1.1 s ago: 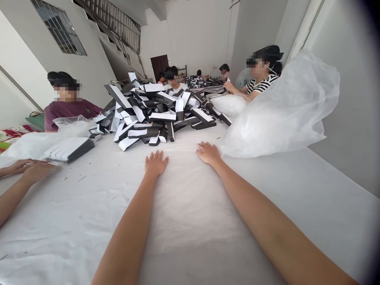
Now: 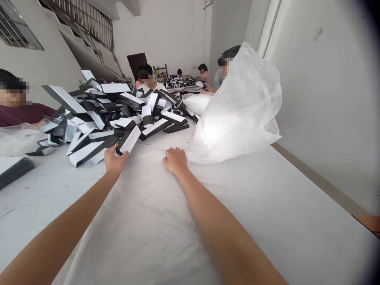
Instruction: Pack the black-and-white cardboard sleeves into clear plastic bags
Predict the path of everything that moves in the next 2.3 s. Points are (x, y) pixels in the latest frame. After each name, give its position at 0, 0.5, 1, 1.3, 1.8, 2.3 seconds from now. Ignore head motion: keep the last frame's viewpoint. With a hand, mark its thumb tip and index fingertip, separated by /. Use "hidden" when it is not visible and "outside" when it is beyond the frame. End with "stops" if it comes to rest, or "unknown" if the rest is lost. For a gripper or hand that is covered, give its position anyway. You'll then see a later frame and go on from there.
black-and-white cardboard sleeve: (129, 139) (124, 170) (127, 174) (152, 142) (163, 135) (152, 137)
black-and-white cardboard sleeve: hidden (140, 174) (137, 186) (141, 182) (139, 185) (137, 183)
left hand: (128, 152)/(120, 145) (105, 186)/(114, 177) (91, 181)/(114, 176) (118, 194)/(122, 177) (108, 186)/(121, 185) (107, 185)/(121, 185)
right hand: (165, 157)/(166, 152) (166, 147)/(164, 138) (144, 160)/(143, 161) (168, 144)/(161, 149) (174, 143)/(166, 146) (163, 147)/(160, 148)

